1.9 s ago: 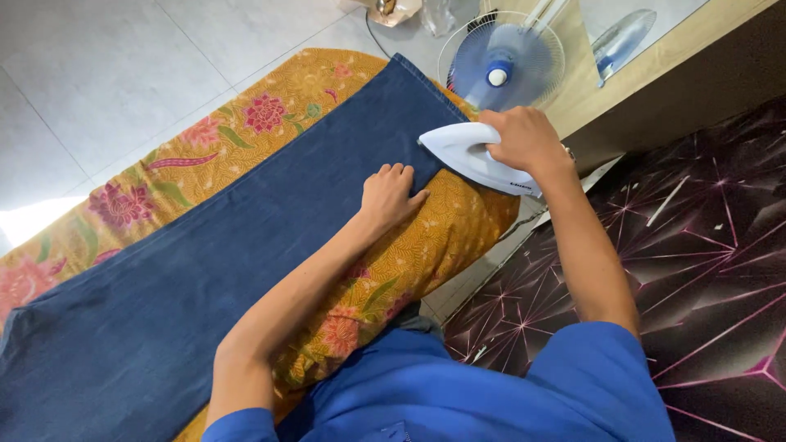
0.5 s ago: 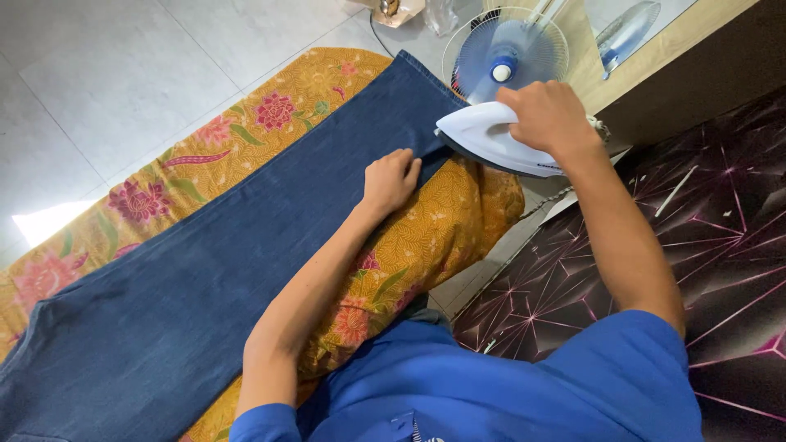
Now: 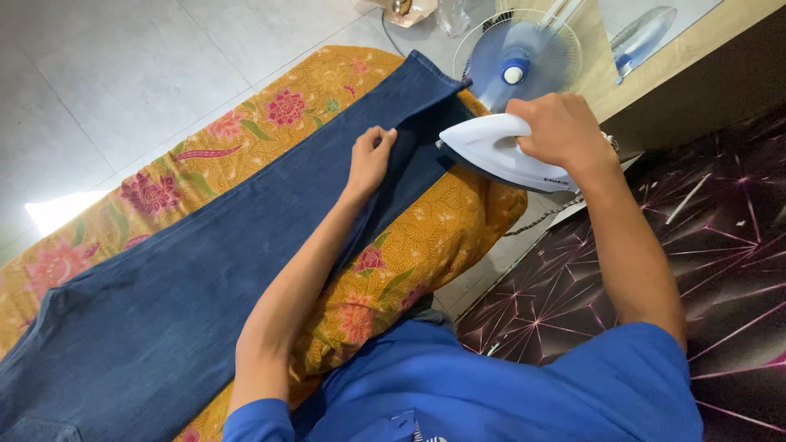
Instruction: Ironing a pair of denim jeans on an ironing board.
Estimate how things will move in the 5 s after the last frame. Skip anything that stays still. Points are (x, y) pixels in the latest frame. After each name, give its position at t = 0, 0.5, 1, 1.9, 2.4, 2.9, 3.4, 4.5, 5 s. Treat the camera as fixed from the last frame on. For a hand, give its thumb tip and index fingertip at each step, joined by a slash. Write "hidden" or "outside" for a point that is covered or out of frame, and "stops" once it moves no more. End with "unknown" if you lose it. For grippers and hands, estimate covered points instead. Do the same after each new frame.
white clothes iron: (506, 152) (443, 148) (424, 142) (424, 116) (433, 96) (421, 108) (400, 104) stops
blue denim jeans: (221, 260) (202, 272) (176, 292) (204, 290) (204, 287) (207, 287) (202, 305) (192, 304) (209, 298)
left hand: (394, 131)/(388, 145) (323, 104)/(324, 115) (173, 148)/(173, 167) (172, 193)/(163, 184) (168, 195)/(159, 190) (164, 200)/(154, 194) (188, 201)/(175, 190) outside outside
right hand: (524, 133)/(518, 121) (455, 129)/(447, 120) (432, 121)/(427, 110) (424, 97)/(408, 85) (425, 75)/(412, 66) (429, 78)/(413, 73) (440, 42)/(425, 13) (141, 37)/(138, 50) unknown

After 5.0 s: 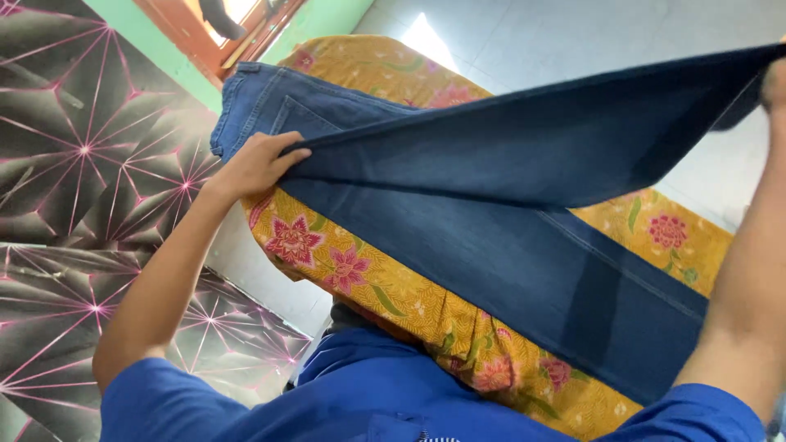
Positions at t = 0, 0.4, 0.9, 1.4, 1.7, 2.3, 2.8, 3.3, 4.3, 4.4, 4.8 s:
blue denim jeans: (454, 209) (460, 214) (437, 214) (433, 203) (430, 197) (427, 195) (428, 201) (426, 203) (436, 185) stops
left hand: (308, 156)/(301, 150) (300, 152)/(283, 149) (286, 186)/(275, 150) (260, 152)/(251, 141) (262, 149)/(251, 131) (265, 162)/(262, 153) (267, 163)/(255, 146) (265, 163)/(256, 144) (381, 126)/(380, 95) (420, 146)/(424, 109) (528, 244)/(549, 200)

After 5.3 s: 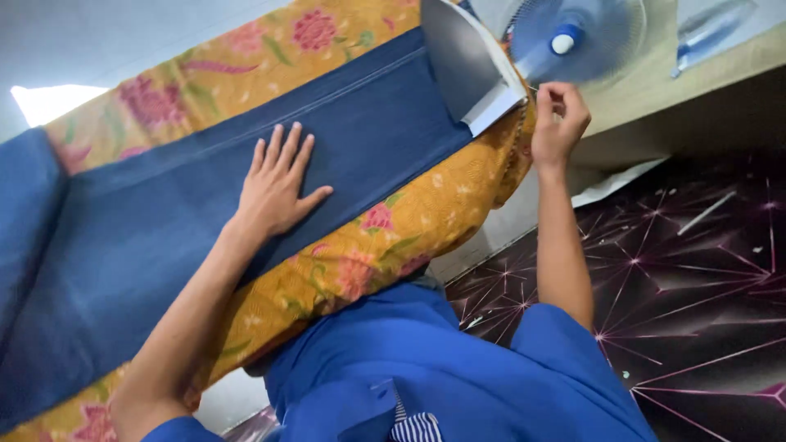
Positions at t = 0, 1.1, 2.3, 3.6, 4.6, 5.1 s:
white clothes iron: (473, 68) (488, 88) (410, 144) (211, 233) (202, 188) (242, 171)
left hand: (330, 188)/(309, 133) (374, 169)/(370, 167) (170, 225)/(157, 208) (97, 214)/(88, 214) (94, 217)/(93, 219) (146, 227)/(125, 212)
right hand: (544, 88)/(542, 91) (517, 94)/(510, 74) (445, 140)/(412, 107) (171, 253)/(161, 225) (155, 191)/(135, 158) (199, 166)/(186, 133)

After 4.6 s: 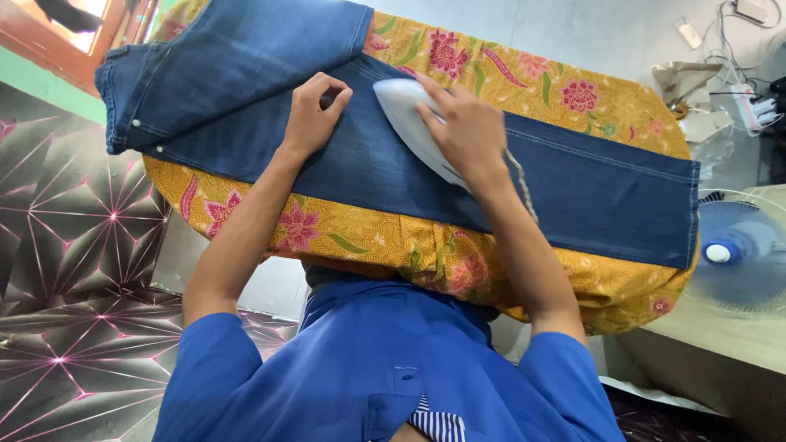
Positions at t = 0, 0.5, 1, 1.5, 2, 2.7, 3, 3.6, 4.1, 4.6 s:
white clothes iron: (424, 129) (465, 141) (552, 231) (556, 167) (585, 261) (645, 209) (641, 264) (659, 238) (664, 267) (670, 274)
left hand: (350, 91)/(345, 91) (368, 124)/(368, 104) (478, 177)/(487, 133) (504, 180)/(516, 141) (502, 187)/(514, 142) (502, 188)/(515, 144) stops
right hand: (417, 109)/(425, 77) (463, 117)/(473, 88) (563, 212)/(580, 180) (572, 137)/(591, 107) (601, 239)/(623, 212) (673, 185)/(697, 161) (661, 241)/(685, 216) (685, 215)/(716, 196) (687, 252)/(719, 227) (689, 260)/(718, 233)

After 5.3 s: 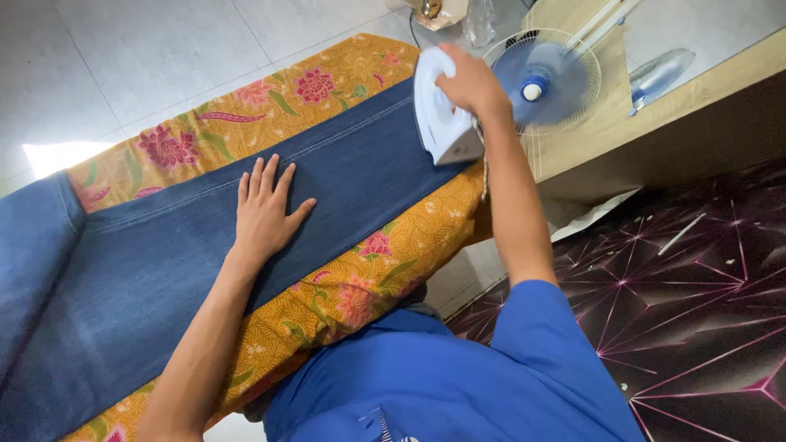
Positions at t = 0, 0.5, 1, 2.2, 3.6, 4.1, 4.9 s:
white clothes iron: (443, 108) (466, 166) (444, 101) (426, 109) (398, 135) (401, 186) (365, 133)
right hand: (438, 81)/(445, 45) (461, 144)/(470, 109) (436, 71)/(447, 36) (413, 79)/(428, 46) (381, 108)/(389, 68) (388, 169)/(389, 127) (346, 107)/(342, 64)

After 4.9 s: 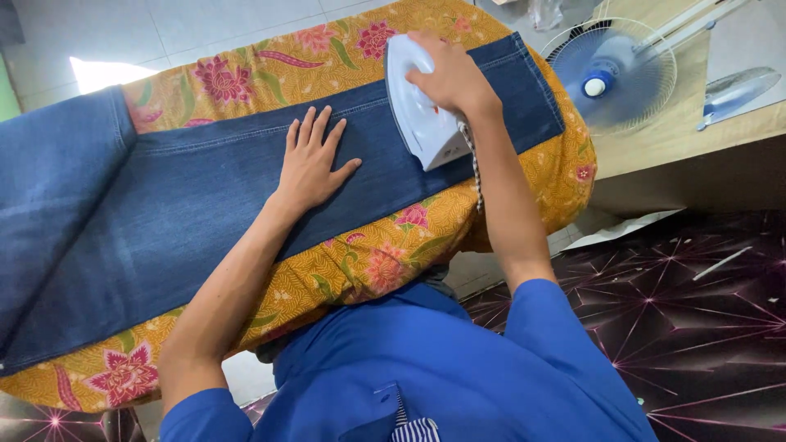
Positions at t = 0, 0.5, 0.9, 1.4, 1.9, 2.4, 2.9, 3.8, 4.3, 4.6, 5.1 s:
white clothes iron: (424, 104) (471, 145) (407, 159) (392, 170) (465, 145) (372, 186) (440, 158) (397, 144) (381, 146) (472, 134) (460, 132)
left hand: (357, 163)/(341, 120) (357, 163)/(341, 121) (319, 134)/(316, 114) (306, 125)/(303, 112) (312, 131)/(308, 116) (314, 132)/(310, 118) (315, 133)/(310, 118) (311, 131)/(307, 118) (308, 125)/(305, 115) (307, 130)/(305, 118) (312, 133)/(308, 122)
right hand: (411, 74)/(415, 29) (483, 147)/(437, 121) (412, 168)/(368, 142) (395, 177)/(350, 160) (470, 155)/(431, 135) (367, 191)/(341, 180) (439, 159)/(413, 146) (395, 142)/(376, 129) (380, 139)/(371, 124) (465, 117)/(471, 102) (458, 118)/(452, 101)

